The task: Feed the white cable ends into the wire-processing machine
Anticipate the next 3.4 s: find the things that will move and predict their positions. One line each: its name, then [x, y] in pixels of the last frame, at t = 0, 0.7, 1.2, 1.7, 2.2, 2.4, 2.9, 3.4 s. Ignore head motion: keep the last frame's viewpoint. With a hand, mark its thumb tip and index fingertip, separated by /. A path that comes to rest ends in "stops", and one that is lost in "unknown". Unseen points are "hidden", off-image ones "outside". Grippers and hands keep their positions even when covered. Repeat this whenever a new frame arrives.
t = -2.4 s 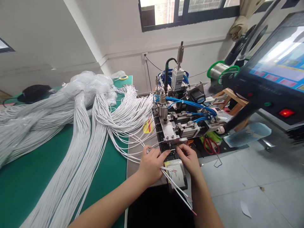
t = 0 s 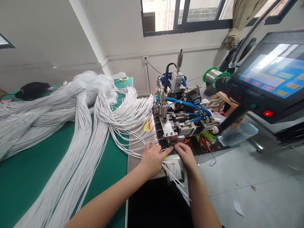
single white cable: [171, 147] [164, 148] hidden hidden hidden hidden hidden hidden
single white cable: hidden hidden [170, 161] [170, 155] [169, 150] [169, 149] [170, 147] [172, 147]
left hand: [159, 157]/[172, 147] [160, 155]/[165, 149] [159, 155]/[164, 150] [161, 154]/[165, 145] [161, 156]/[168, 150] [159, 154]/[167, 147] [159, 155]/[169, 148] [161, 155]/[173, 148]
right hand: [174, 145]/[177, 151] [184, 149]/[184, 155] [178, 163]/[177, 162] [178, 156]/[178, 157] [175, 147]/[175, 151] stops

